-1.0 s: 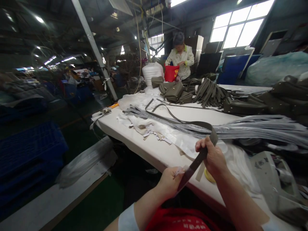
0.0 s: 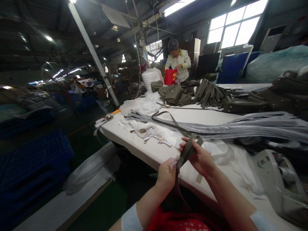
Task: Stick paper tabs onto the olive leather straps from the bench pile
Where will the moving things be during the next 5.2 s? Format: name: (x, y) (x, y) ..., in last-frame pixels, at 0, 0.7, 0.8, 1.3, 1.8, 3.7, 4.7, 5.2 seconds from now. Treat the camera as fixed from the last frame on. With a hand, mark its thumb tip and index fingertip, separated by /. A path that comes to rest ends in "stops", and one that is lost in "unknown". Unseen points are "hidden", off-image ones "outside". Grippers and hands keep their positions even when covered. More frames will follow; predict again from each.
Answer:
olive leather strap: (187, 151) (184, 158) (183, 151) (186, 147) (186, 157) (192, 133) (190, 125) (185, 145)
translucent white strap sleeve: (177, 180) (174, 164) (172, 163) (172, 162) (174, 172) hidden (174, 165) (175, 167)
right hand: (191, 140)/(184, 140) (186, 140)/(180, 147) (176, 148)/(171, 155) (177, 148)/(171, 151) (187, 137)/(181, 139) (193, 103)/(182, 112) (196, 74)/(178, 95) (206, 69)/(203, 73)

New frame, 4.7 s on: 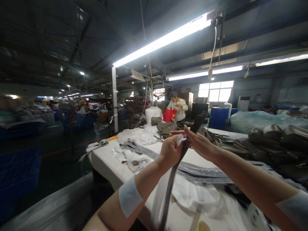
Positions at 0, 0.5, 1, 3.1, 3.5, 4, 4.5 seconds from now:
olive leather strap: (180, 157) (176, 175) (173, 181) (175, 158) hidden hidden hidden
translucent white strap sleeve: (166, 192) (167, 198) (165, 198) (175, 158) hidden hidden hidden
bundle of grey sleeved straps: (207, 175) (207, 175) (207, 175) (207, 175) (207, 175) (195, 162) (195, 171)
left hand: (185, 139)/(187, 147) (187, 145)/(187, 156) (183, 143)/(185, 152) (142, 142)/(142, 145) (150, 173)/(153, 175) (151, 178)/(153, 182) (150, 180)/(152, 183)
right hand: (182, 128)/(174, 136) (189, 124)/(189, 124) (182, 130)/(181, 135) (219, 170)/(221, 167) (212, 188)/(204, 167) (203, 163)/(204, 162) (206, 178)/(197, 168)

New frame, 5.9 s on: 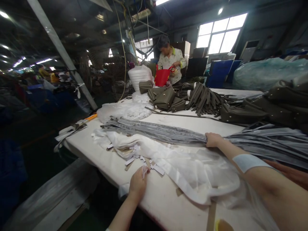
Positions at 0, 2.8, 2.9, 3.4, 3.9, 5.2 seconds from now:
olive leather strap: (185, 116) (80, 201) (67, 201) (101, 178) outside outside
bundle of grey sleeved straps: (195, 138) (199, 146) stops
left hand: (146, 169)/(149, 173) outside outside (39, 199)/(62, 189) outside unknown
right hand: (206, 143)/(205, 137) (162, 197)/(159, 197) (170, 192)/(169, 190) outside outside outside

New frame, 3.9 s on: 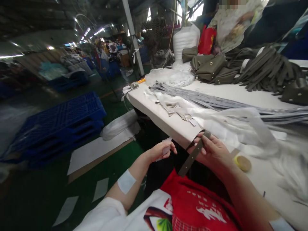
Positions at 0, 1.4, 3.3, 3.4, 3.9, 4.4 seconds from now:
olive leather strap: (195, 153) (202, 162) (271, 155) (257, 153) (240, 154) (232, 155)
translucent white strap sleeve: (167, 146) (171, 156) (176, 120) (189, 138) (197, 158) (202, 157)
right hand: (203, 138)/(199, 135) (194, 153)/(196, 155) (281, 154)/(280, 146) (266, 151)/(265, 144) (247, 153)/(245, 145) (234, 152)/(224, 148)

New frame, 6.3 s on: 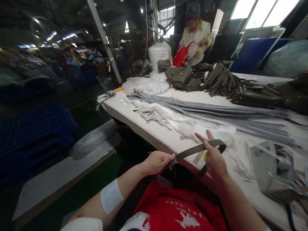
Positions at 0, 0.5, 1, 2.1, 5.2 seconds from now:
olive leather strap: (200, 148) (198, 137) (191, 127) (211, 119) (188, 114)
translucent white strap sleeve: (170, 162) (171, 160) (172, 155) (181, 154) (188, 114)
left hand: (174, 156)/(171, 169) (177, 148)/(177, 162) (185, 129)/(186, 144) (215, 107)/(209, 126) (123, 116)/(122, 115)

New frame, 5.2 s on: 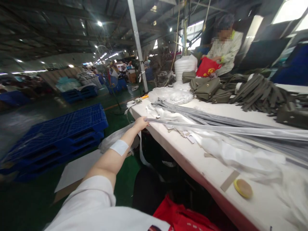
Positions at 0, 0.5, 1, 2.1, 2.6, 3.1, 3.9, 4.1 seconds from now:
olive leather strap: (217, 129) (245, 115) (250, 123) (237, 142) (203, 118) hidden hidden hidden
translucent white strap sleeve: (217, 129) (245, 115) (250, 123) (237, 142) (203, 118) hidden hidden hidden
left hand: (149, 122)/(148, 121) (173, 93)/(170, 90) (197, 104)/(195, 117) (149, 101)/(150, 104) unknown

